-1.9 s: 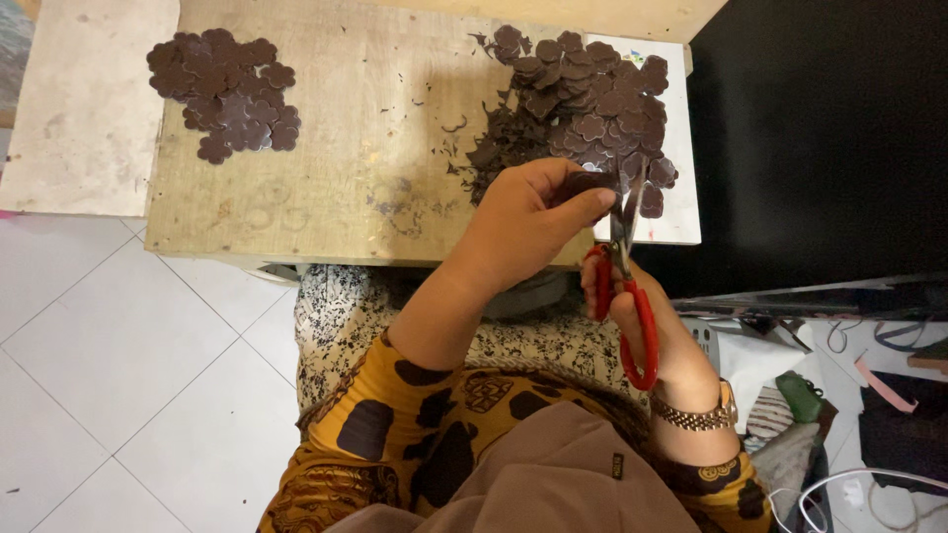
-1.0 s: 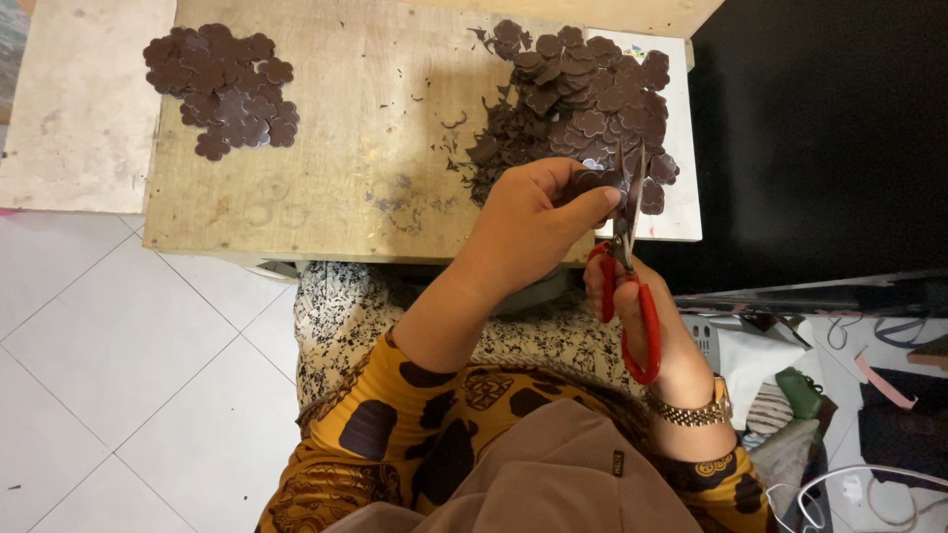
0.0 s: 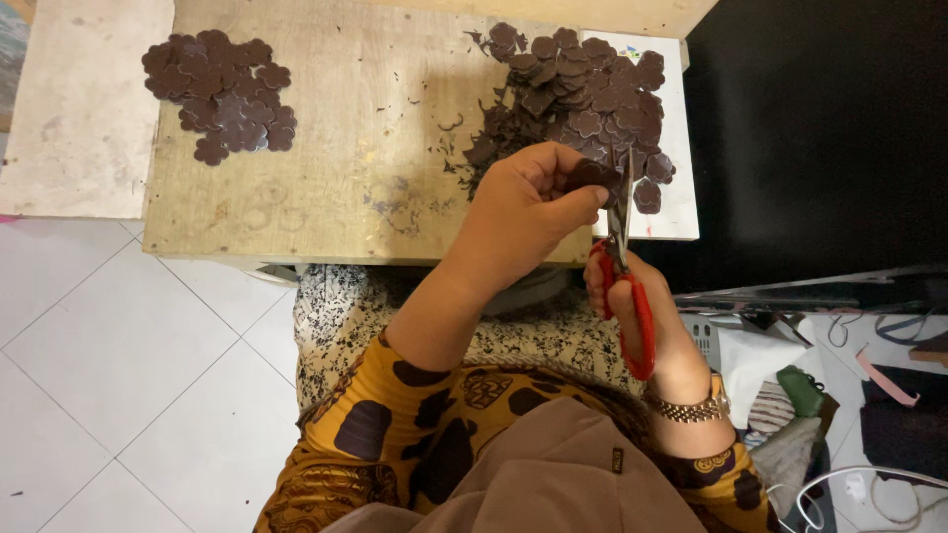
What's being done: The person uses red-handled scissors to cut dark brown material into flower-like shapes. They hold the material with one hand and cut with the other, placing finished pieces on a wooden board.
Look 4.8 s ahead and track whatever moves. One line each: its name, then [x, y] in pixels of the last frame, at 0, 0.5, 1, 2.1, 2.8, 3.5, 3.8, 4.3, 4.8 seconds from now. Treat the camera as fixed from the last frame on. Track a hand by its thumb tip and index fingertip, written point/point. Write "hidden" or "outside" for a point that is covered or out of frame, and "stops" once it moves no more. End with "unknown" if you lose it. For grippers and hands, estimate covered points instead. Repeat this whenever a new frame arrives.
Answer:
red-handled scissors: [622, 259] [618, 264] [621, 261] [618, 261] [622, 260] [612, 271] [611, 274] [601, 276] [602, 270]
dark brown flower-shaped piece: [594, 179] [587, 180] [599, 172] [602, 181] [604, 182] [589, 188] [588, 191] [580, 198] [583, 177]
left hand: [600, 193]/[596, 187] [591, 195]/[581, 162] [600, 195]/[585, 156] [608, 199]/[587, 168] [608, 199]/[586, 168] [589, 209]/[560, 177] [588, 212]/[560, 179] [578, 222]/[550, 193] [581, 193]/[561, 168]
right hand: [624, 290]/[592, 288] [613, 292]/[600, 296] [626, 286]/[592, 289] [629, 299]/[581, 292] [635, 295]/[594, 291] [626, 305]/[593, 305] [620, 305]/[593, 306] [609, 313]/[583, 307] [611, 310]/[577, 296]

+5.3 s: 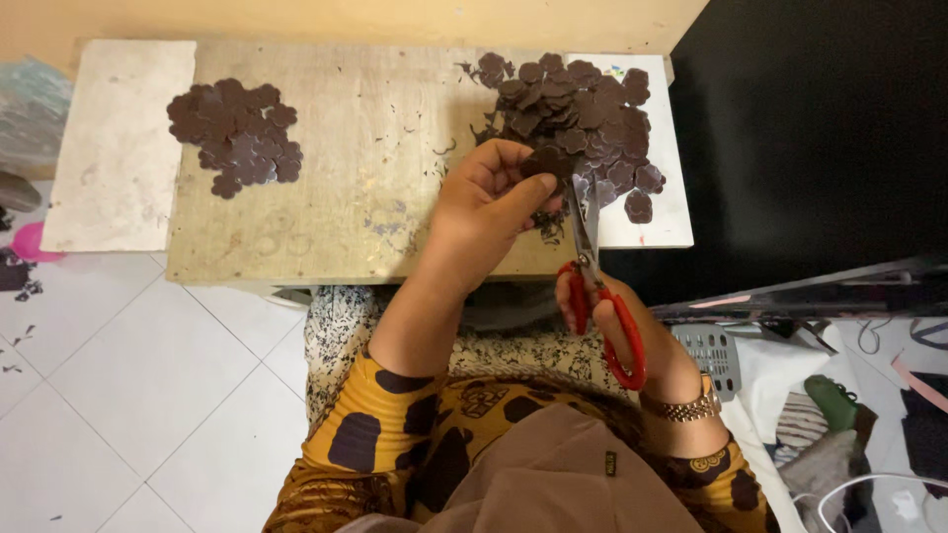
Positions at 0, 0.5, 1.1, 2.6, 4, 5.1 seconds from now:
red-handled scissors: [588, 271] [577, 281] [566, 276] [592, 264] [558, 289] [541, 302]
dark brown flower-shaped piece: [547, 166] [526, 171] [519, 159] [575, 205] [537, 225] [512, 250]
left hand: [544, 181]/[539, 168] [523, 179]/[525, 167] [521, 173]/[517, 162] [577, 217]/[572, 210] [544, 230]/[543, 228] [519, 252]/[525, 251]
right hand: [608, 309]/[556, 301] [592, 321]/[543, 313] [583, 306]/[541, 311] [597, 298]/[562, 281] [549, 318]/[523, 313] [527, 329]/[523, 320]

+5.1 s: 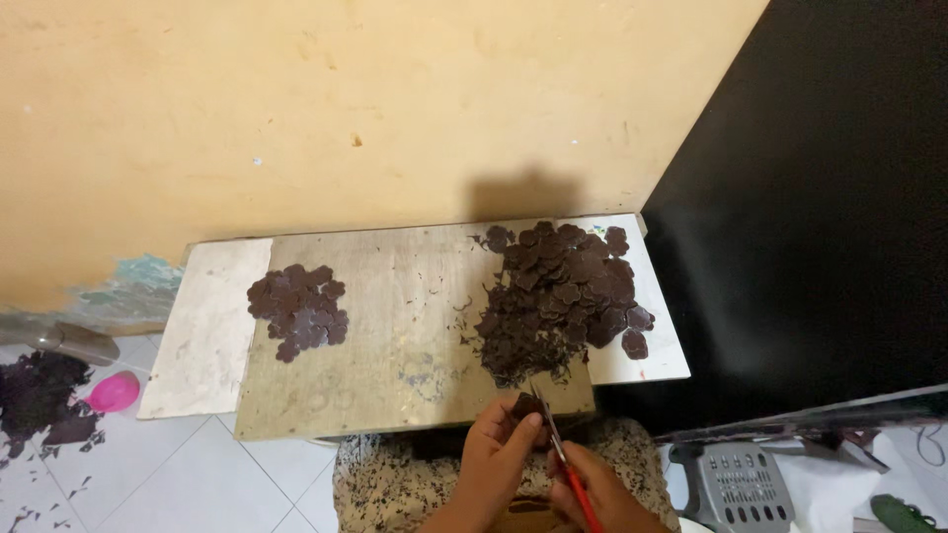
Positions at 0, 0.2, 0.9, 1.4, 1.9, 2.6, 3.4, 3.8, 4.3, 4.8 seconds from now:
red-handled scissors: [560, 452] [560, 425] [586, 385] [587, 352] [581, 339] [589, 341] [594, 341] [593, 346] [596, 356] [598, 349]
dark brown flower-shaped piece: [529, 410] [521, 379] [559, 321] [565, 293] [561, 285] [574, 291] [579, 302] [577, 304] [584, 314] [587, 310]
left hand: [534, 413]/[540, 410] [531, 388]/[533, 383] [558, 334]/[555, 328] [567, 302]/[566, 297] [564, 289]/[563, 288] [572, 296]/[571, 294] [581, 310]/[571, 312] [579, 310]/[576, 300] [583, 319]/[581, 316] [589, 310]/[588, 308]
right hand: [549, 482]/[545, 469] [550, 451]/[547, 442] [593, 413]/[551, 390] [609, 386]/[567, 391] [591, 364]/[570, 375] [591, 367]/[568, 364] [601, 361]/[577, 370] [597, 375]/[570, 371] [605, 386]/[568, 360] [594, 372]/[577, 377]

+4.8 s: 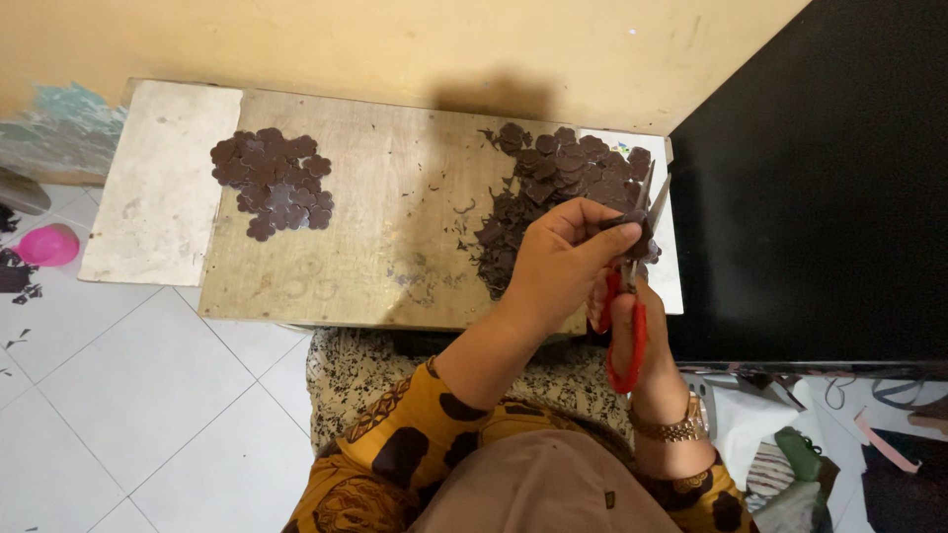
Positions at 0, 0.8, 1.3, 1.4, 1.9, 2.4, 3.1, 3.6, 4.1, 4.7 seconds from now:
red-handled scissors: [631, 272] [630, 276] [622, 281] [622, 282] [620, 289] [617, 287] [622, 296] [632, 297] [635, 293] [674, 225]
dark brown flower-shaped piece: [627, 228] [617, 225] [602, 223] [601, 223] [594, 233] [589, 234] [602, 236] stops
left hand: [630, 229]/[627, 227] [620, 225]/[622, 222] [613, 223]/[615, 224] [614, 227]/[613, 228] [608, 244]/[608, 244] [602, 245]/[602, 245] [615, 246]/[613, 243] [621, 250]/[619, 247] [608, 253]/[619, 236] [613, 266]/[617, 212]
right hand: [627, 296]/[595, 298] [633, 303]/[601, 309] [634, 311]/[593, 312] [634, 317]/[592, 315] [637, 326]/[595, 331] [636, 321]/[595, 327] [639, 336]/[593, 341] [649, 334]/[609, 335] [646, 320]/[592, 322] [625, 250]/[625, 249]

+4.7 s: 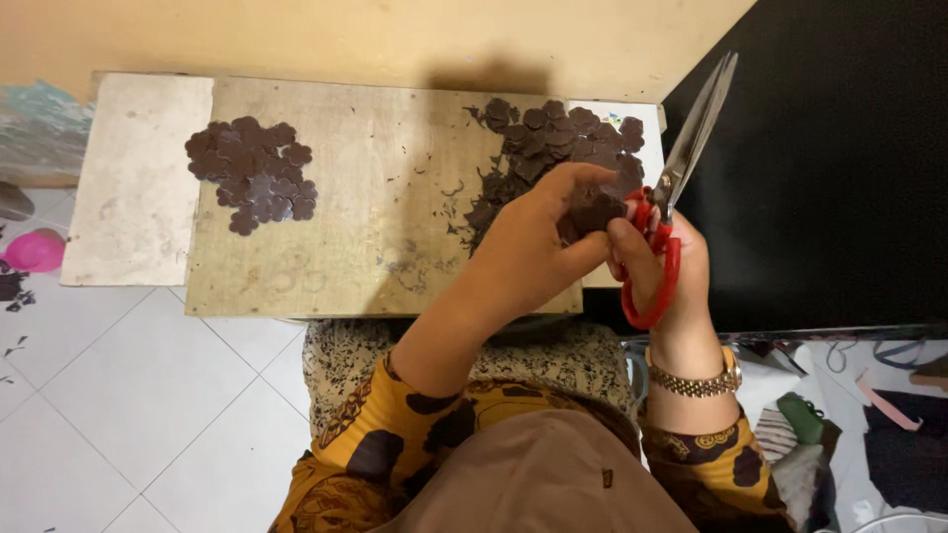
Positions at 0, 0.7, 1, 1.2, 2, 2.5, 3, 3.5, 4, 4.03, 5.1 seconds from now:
red-handled scissors: [667, 192] [666, 196] [625, 263] [619, 265] [617, 259] [615, 257] [613, 259] [608, 263] [612, 265] [612, 266] [621, 274]
dark brown flower-shaped piece: [595, 210] [595, 205] [610, 187] [611, 191] [607, 189] [608, 188] [604, 187] [599, 190] [608, 199] [609, 200] [609, 209]
left hand: [603, 238]/[605, 182] [584, 225]/[584, 214] [592, 202]/[603, 199] [598, 205]/[605, 201] [597, 203]/[599, 209] [598, 202]/[602, 208] [596, 199]/[598, 205] [600, 206]/[598, 202] [605, 214]/[601, 206] [607, 216]/[603, 206] [609, 222]/[604, 205]
right hand: [617, 222]/[616, 221] [615, 223]/[616, 229] [583, 291]/[577, 276] [596, 298]/[572, 280] [616, 292]/[579, 284] [607, 292]/[581, 291] [613, 293]/[591, 294] [607, 302]/[583, 298] [614, 304]/[579, 300] [615, 304]/[580, 299] [620, 325]/[590, 304]

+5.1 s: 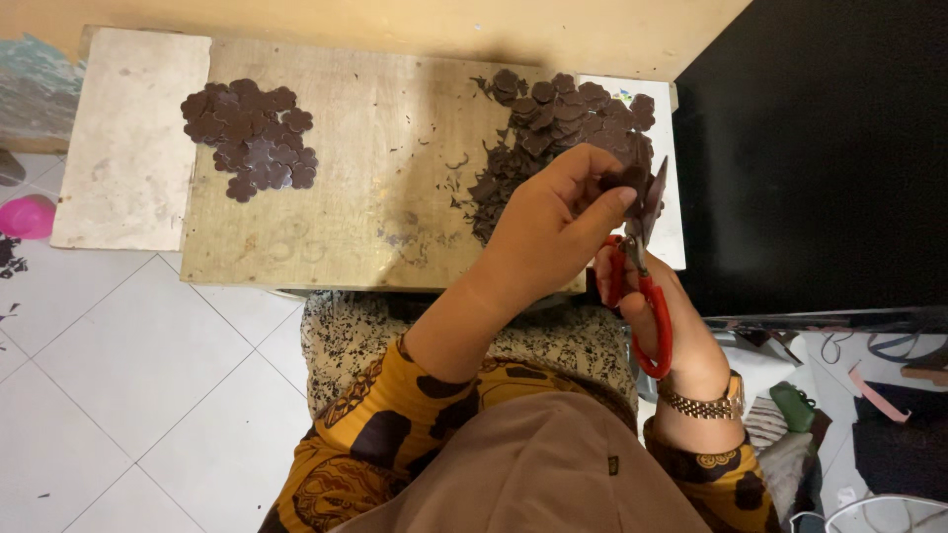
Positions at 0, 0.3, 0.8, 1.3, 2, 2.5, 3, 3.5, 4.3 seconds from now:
dark brown flower-shaped piece: [627, 184] [626, 183] [624, 186] [626, 192] [627, 206] [625, 206] [621, 206] [621, 205] [616, 198]
left hand: [626, 198]/[621, 180] [626, 196]/[614, 171] [623, 198]/[613, 180] [625, 202]/[614, 191] [630, 213]/[622, 211] [623, 207]/[623, 199] [617, 208]/[619, 201] [621, 203]/[617, 201] [615, 196]/[616, 193]
right hand: [635, 304]/[600, 283] [635, 298]/[602, 281] [642, 292]/[602, 280] [643, 299]/[597, 277] [662, 309]/[596, 289] [656, 300]/[593, 278] [657, 304]/[589, 280] [647, 291]/[596, 279] [632, 278]/[599, 279]

